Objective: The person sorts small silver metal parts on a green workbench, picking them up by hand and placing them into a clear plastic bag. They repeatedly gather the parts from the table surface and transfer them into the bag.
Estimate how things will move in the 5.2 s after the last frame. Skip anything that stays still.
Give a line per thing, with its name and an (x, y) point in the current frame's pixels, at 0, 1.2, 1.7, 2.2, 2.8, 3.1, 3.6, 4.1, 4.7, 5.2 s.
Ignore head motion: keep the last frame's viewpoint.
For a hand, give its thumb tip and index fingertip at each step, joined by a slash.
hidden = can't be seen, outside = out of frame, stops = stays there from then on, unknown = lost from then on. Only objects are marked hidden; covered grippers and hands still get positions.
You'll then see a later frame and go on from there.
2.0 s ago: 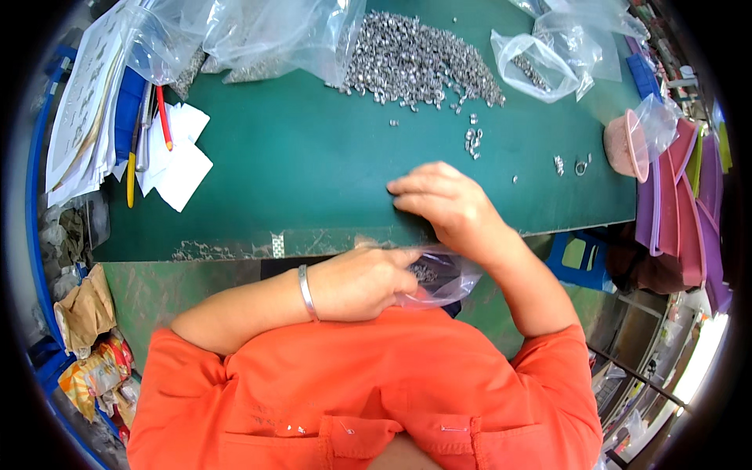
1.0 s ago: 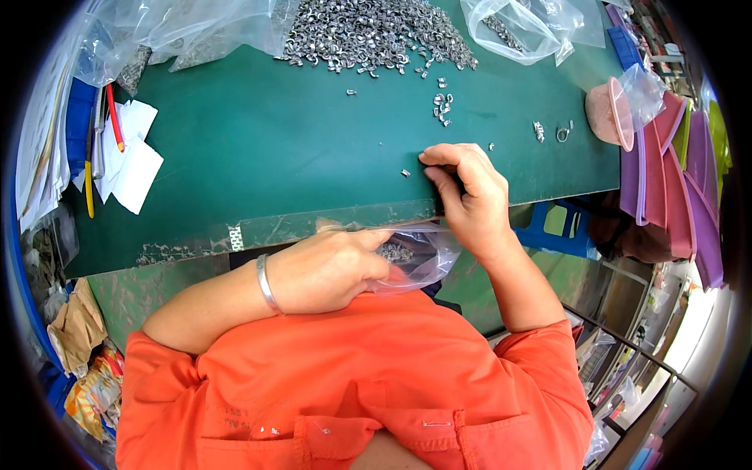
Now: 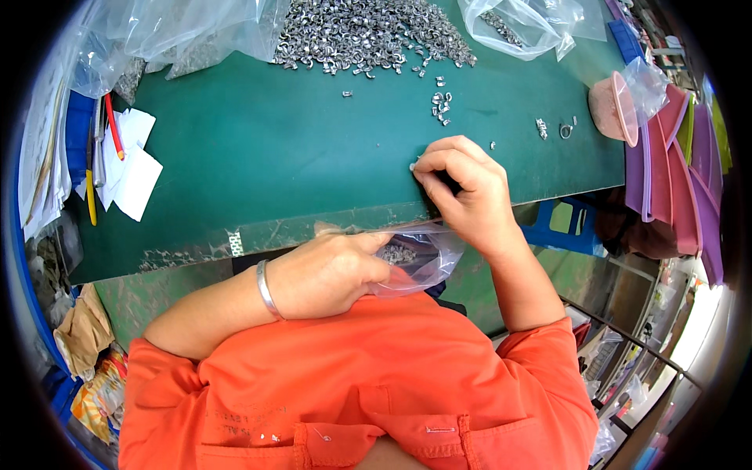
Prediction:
small clear plastic bag of metal parts: (414, 257) (410, 259) (410, 261) (483, 32) outside outside outside outside stops
large crumpled clear bag of metal parts: (214, 28) (214, 28) (214, 28) outside (176, 16) (179, 6) (162, 18) stops
left hand: (366, 282)/(376, 283) (374, 288)/(393, 282) (366, 284)/(392, 284) (293, 57)/(308, 7) (167, 33)/(166, 27) (170, 27)/(171, 16) outside (333, 123)/(355, 93) (341, 139)/(352, 121) (348, 166)/(357, 153)
right hand: (422, 173)/(423, 167) (406, 194)/(399, 187) (415, 255)/(413, 241) (561, 48)/(554, 29) outside (308, 91)/(280, 73) (378, 102)/(350, 85) (399, 175)/(373, 151) (431, 160)/(435, 150) (414, 166)/(422, 158)

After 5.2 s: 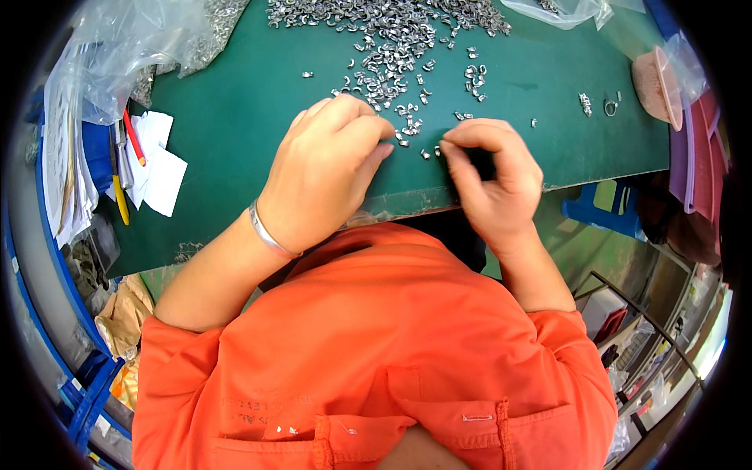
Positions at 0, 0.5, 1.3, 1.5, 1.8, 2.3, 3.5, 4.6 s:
left hand: (378, 147)/(385, 134) (408, 166)/(420, 156) (414, 165)/(422, 154) (422, 178)/(431, 165) (425, 180)/(434, 167) (430, 179)/(437, 172) (417, 178)/(425, 171) (419, 171)/(429, 163)
right hand: (449, 145)/(456, 138) (450, 158)/(456, 151) (456, 168)/(483, 169) (456, 171)/(492, 162) (452, 177)/(492, 161) (447, 178)/(487, 172) (532, 142)/(554, 144) (472, 140)/(480, 135)

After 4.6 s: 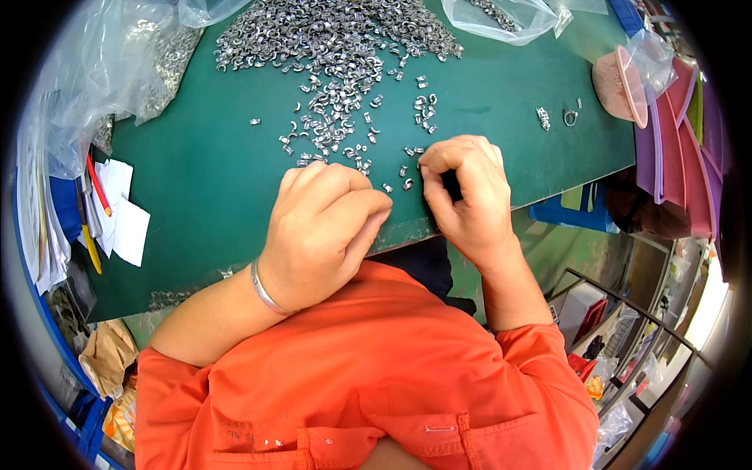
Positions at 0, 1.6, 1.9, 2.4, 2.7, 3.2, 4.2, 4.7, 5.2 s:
stacked bunch of silver metal parts: hidden (404, 183) (385, 180) (379, 171) (379, 173) (391, 188) hidden hidden hidden
left hand: (374, 210)/(382, 203) (395, 182)/(398, 183) (373, 168)/(382, 163) (367, 163)/(380, 158) (368, 168)/(378, 160) (375, 187)/(376, 168) (328, 225)/(333, 220) (327, 221)/(333, 218) (335, 236)/(344, 226)
right hand: (426, 171)/(433, 168) (424, 184)/(448, 181) (435, 156)/(444, 156) (413, 157)/(419, 155) (414, 151)/(424, 152) (398, 196)/(437, 182) (400, 188)/(410, 195) (434, 200)/(464, 183) (456, 183)/(470, 192)

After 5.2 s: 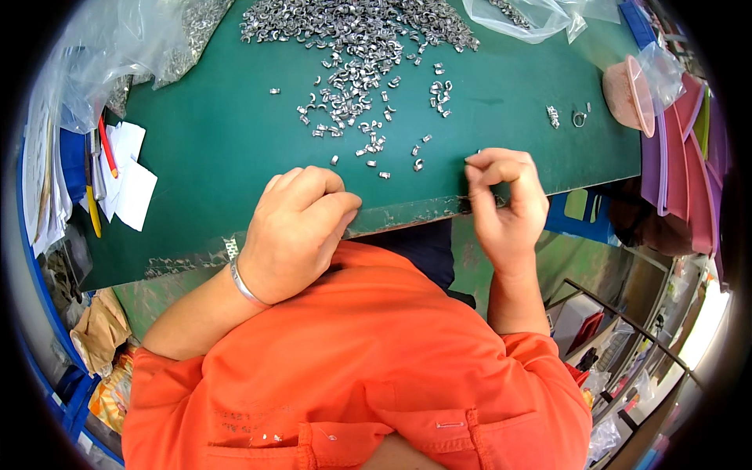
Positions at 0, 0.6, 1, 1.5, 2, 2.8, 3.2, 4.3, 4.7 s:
right hand: (465, 170)/(479, 178) (441, 178)/(447, 181) (426, 168)/(443, 178) (413, 187)/(450, 201) (399, 180)/(412, 188) (416, 182)/(425, 184) (430, 156)/(438, 156) (388, 187)/(376, 181) (453, 155)/(452, 154)

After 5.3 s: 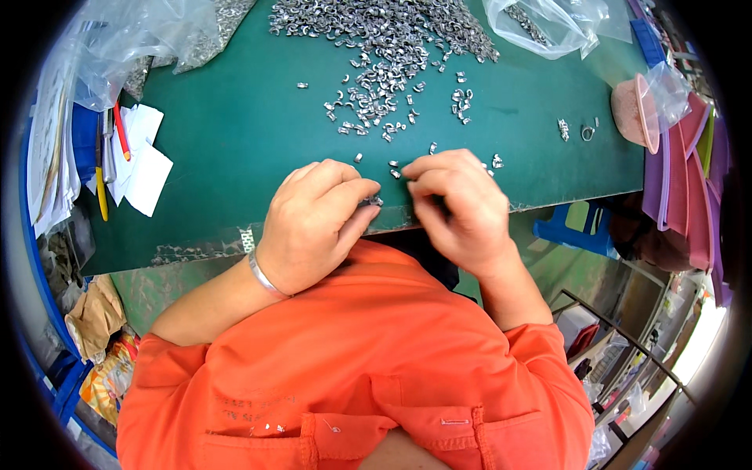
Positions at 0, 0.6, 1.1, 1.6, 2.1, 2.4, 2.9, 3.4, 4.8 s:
right hand: (417, 188)/(419, 183) (508, 167)/(513, 166) (442, 164)/(448, 162) (464, 171)/(467, 165) (466, 156)/(468, 150) (487, 149)/(472, 122) (478, 135)/(474, 121) (491, 154)/(491, 149) (408, 184)/(423, 179)

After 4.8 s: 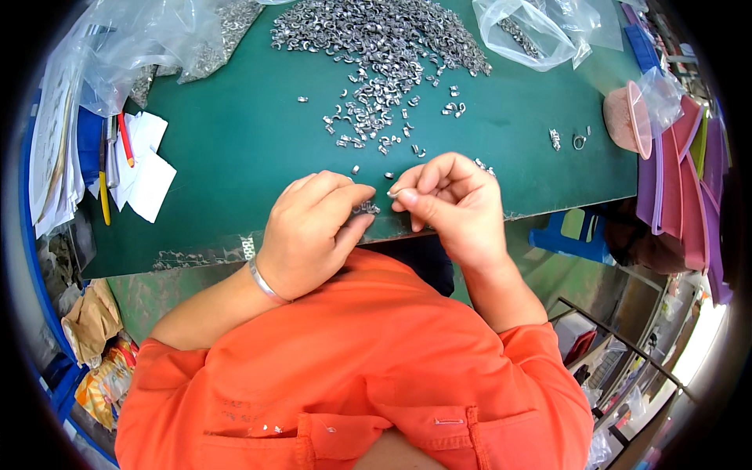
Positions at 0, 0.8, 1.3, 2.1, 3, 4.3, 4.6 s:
left hand: (362, 216)/(369, 194) (361, 216)/(365, 199) (361, 215)/(367, 197) (358, 214)/(366, 191) (359, 213)/(365, 196) (354, 215)/(358, 208) (353, 214)/(356, 207)
right hand: (402, 194)/(416, 190) (401, 206)/(404, 206) (439, 164)/(446, 159) (396, 206)/(393, 202) (404, 187)/(408, 182) (494, 191)/(494, 168) (481, 184)/(487, 159)

